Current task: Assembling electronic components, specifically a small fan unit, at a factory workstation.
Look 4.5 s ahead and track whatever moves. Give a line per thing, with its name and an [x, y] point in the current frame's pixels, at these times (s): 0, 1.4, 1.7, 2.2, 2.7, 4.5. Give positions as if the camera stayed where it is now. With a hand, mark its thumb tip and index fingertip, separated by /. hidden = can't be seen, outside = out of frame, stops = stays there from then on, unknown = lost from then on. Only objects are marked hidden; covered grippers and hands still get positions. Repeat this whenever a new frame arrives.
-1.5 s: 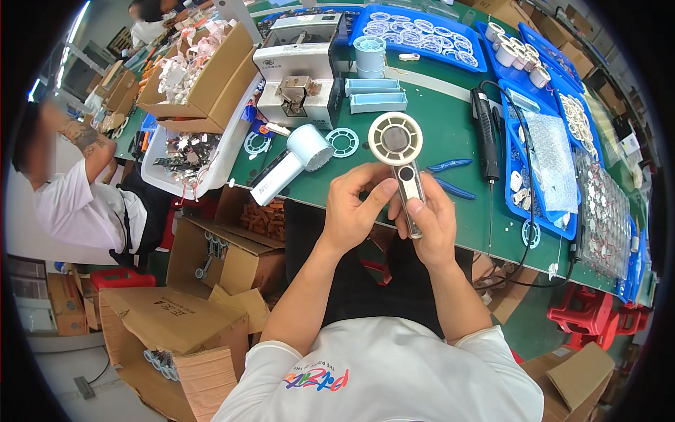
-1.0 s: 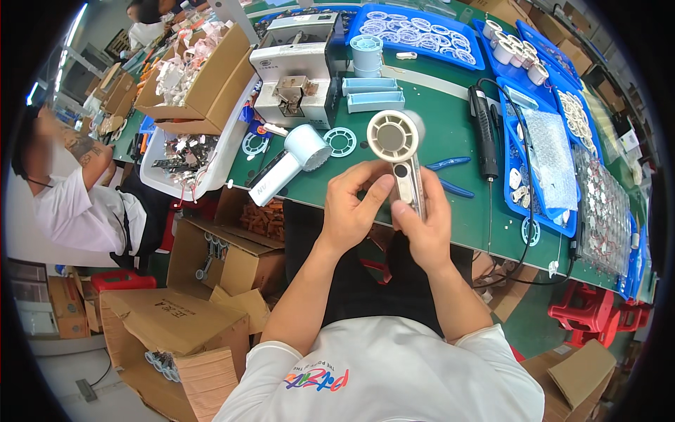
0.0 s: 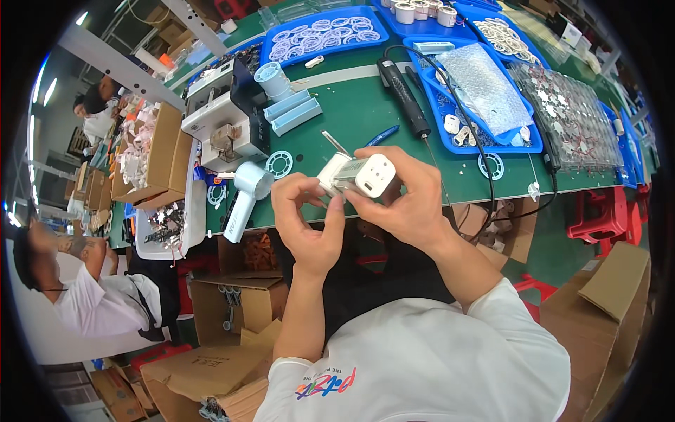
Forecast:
black electric screwdriver: [404, 99] [407, 84] [444, 39] [496, 54] [601, 118] [503, 120]
white handle end cap: [376, 175] [367, 149] [362, 151] [371, 163] [374, 169] [367, 175]
left hand: [337, 199]/[314, 183] [372, 176]/[355, 145] [368, 177]/[349, 144] [383, 180]/[365, 149] [385, 185]/[370, 156] [382, 191]/[368, 160]
right hand: [356, 196]/[359, 158] [419, 104]/[419, 78] [433, 57]/[429, 43] unknown

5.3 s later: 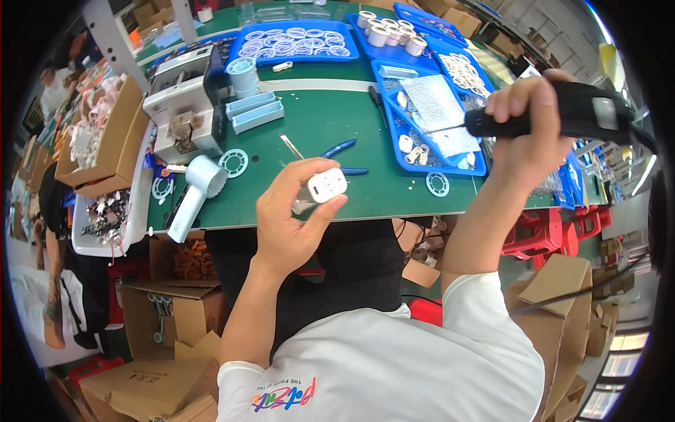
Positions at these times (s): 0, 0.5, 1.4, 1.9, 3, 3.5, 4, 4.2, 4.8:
white handheld fan: [310, 193] [308, 192] [319, 193] [326, 193] [308, 192] stops
black electric screwdriver: [548, 112] [531, 115] [535, 166] [522, 176] [557, 128] [534, 116] [530, 113] [528, 120] [386, 132]
white handle end cap: [327, 185] [321, 185] [334, 188] [342, 189] [323, 182] stops
right hand: [543, 90]/[552, 74] [519, 91]/[530, 89] [634, 175]/[629, 105] unknown

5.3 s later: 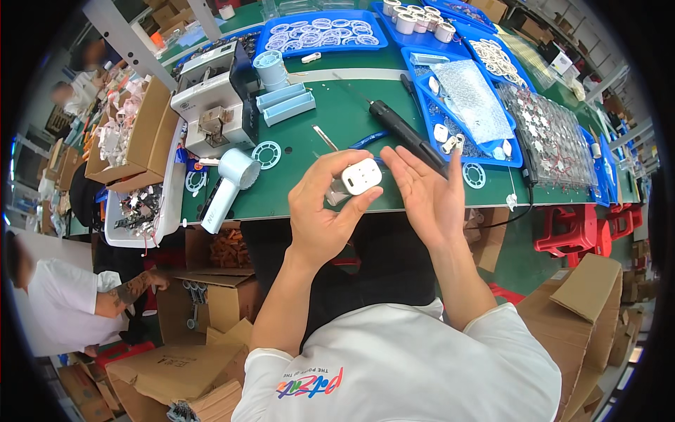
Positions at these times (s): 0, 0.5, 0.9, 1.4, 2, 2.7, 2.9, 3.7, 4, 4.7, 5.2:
white handheld fan: [344, 186] [352, 185] [341, 181] [359, 177] [342, 171] [310, 188] [316, 185] [325, 186] [320, 178] [328, 172] [324, 172]
blue-handled cutting pliers: [368, 145] [368, 145] [368, 145] [368, 145] [368, 145] [368, 145] [358, 158] [370, 126] stops
thin metal blade: [325, 138] [325, 138] [325, 138] [325, 138] [325, 138] [325, 138] [325, 138] [325, 138] [325, 138] [365, 175] [369, 181]
white handle end cap: [362, 176] [373, 177] [460, 130] [451, 130] stops
white oblong switch panel: hidden hidden hidden hidden [360, 173] [324, 197] [331, 196] [334, 196] [330, 189] [335, 184] [338, 176]
small black round display cover: hidden hidden hidden hidden [346, 169] [315, 188] [321, 187] [327, 186] [323, 179] [331, 173] [328, 171]
left hand: [374, 194]/[365, 159] [371, 197]/[366, 164] [367, 193]/[360, 160] [363, 194]/[347, 151] [342, 187]/[296, 134] [307, 190]/[277, 158] [312, 185]/[285, 154] [318, 187]/[297, 158] [318, 178]/[300, 149] [322, 170]/[308, 142] [314, 176]/[291, 153]
right hand: [446, 152]/[410, 148] [380, 200]/[370, 163] [463, 128]/[461, 114] [373, 203]/[364, 167] [386, 205]/[395, 182] [360, 184]/[371, 161] [378, 163]/[376, 143] [360, 189]/[351, 162] [358, 195]/[347, 152] [388, 225]/[380, 188] [390, 217]/[384, 197]

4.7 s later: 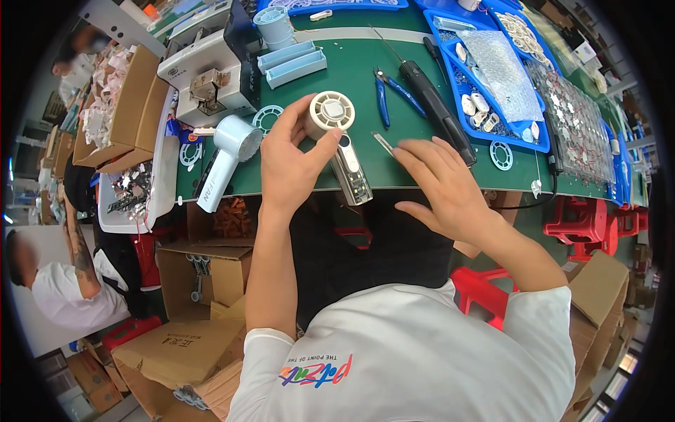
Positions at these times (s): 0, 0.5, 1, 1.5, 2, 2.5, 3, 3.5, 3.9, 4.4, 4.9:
white handheld fan: [341, 140] [336, 140] [335, 138] [342, 141] [348, 140] [350, 141] [355, 144] stops
thin metal blade: [385, 146] [388, 153] [393, 152] [426, 122] [391, 120] [383, 104] [355, 125] [370, 139] stops
white oblong switch panel: [349, 154] [352, 145] [352, 141] [359, 148] [366, 147] [368, 147] [374, 145] stops
small black round display cover: [344, 141] [341, 139] [340, 135] [348, 141] [359, 139] [366, 139] [378, 139] [384, 140] [388, 141] [388, 140] hidden
left hand: [334, 138]/[318, 106] [324, 144]/[297, 118] [323, 146]/[296, 119] [331, 144]/[305, 116] [346, 152]/[314, 116] [351, 154]/[314, 116] [355, 156]/[322, 121] unknown
right hand: [407, 202]/[400, 161] [409, 193]/[404, 172] [405, 188]/[401, 177] [446, 138]/[440, 121] [435, 132]/[414, 120] [399, 126]/[387, 128] [376, 134]/[381, 138] [390, 142]/[400, 142] [389, 140]/[402, 141] [390, 137]/[404, 140] [382, 139]/[397, 146]

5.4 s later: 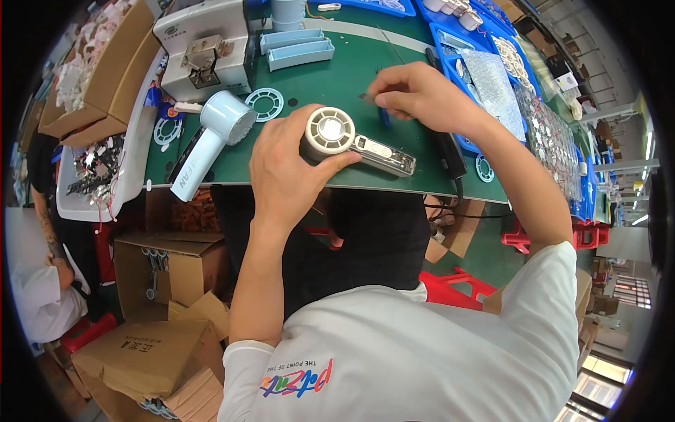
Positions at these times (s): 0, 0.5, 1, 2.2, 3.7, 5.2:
white handheld fan: [355, 142] [348, 144] [322, 122] [157, 279] [200, 324] [260, 165]
blue-handled cutting pliers: [384, 112] [384, 112] [384, 112] [283, 235] [308, 92] [321, 186]
white oblong switch panel: [374, 148] [365, 149] [332, 140] [180, 282] [218, 318] [264, 189]
left hand: [349, 158]/[322, 116] [345, 158]/[319, 112] [313, 142]/[314, 121] [142, 297]/[175, 269] [194, 341]/[203, 303] [223, 173]/[272, 162]
right hand: [376, 104]/[377, 112] [396, 161]/[392, 145] [338, 174]/[349, 151] [287, 243]/[282, 234] [314, 100]/[310, 94] [330, 200]/[319, 170]

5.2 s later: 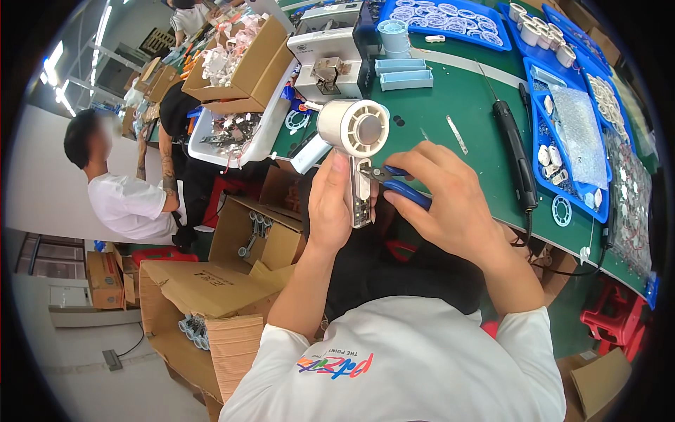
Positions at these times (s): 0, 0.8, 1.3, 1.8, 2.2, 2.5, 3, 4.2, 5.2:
white handheld fan: [358, 156] [358, 162] [361, 168] [364, 173] [356, 171] [339, 171] [342, 177] [327, 173] [377, 149]
blue-handled cutting pliers: [399, 183] [394, 188] [393, 192] [391, 201] [395, 200] [432, 170] [469, 135] [467, 155] [467, 155]
white oblong switch panel: [363, 180] [362, 185] [362, 187] [365, 189] [373, 178] [406, 147] [423, 127] [455, 103] hidden
left hand: [329, 154]/[369, 158] [337, 158]/[368, 161] [335, 156]/[370, 172] [330, 154]/[377, 176] [338, 156]/[373, 188] [310, 162]/[356, 181] [314, 165]/[361, 178] [304, 167]/[346, 178] [356, 149]/[392, 156]
right hand: [404, 195]/[398, 169] [396, 203]/[391, 178] [392, 205]/[388, 184] [388, 205]/[384, 187] [389, 204]/[384, 185] [426, 181]/[424, 157] [478, 150]/[479, 131] [459, 104]/[458, 98] [546, 113]/[544, 107]

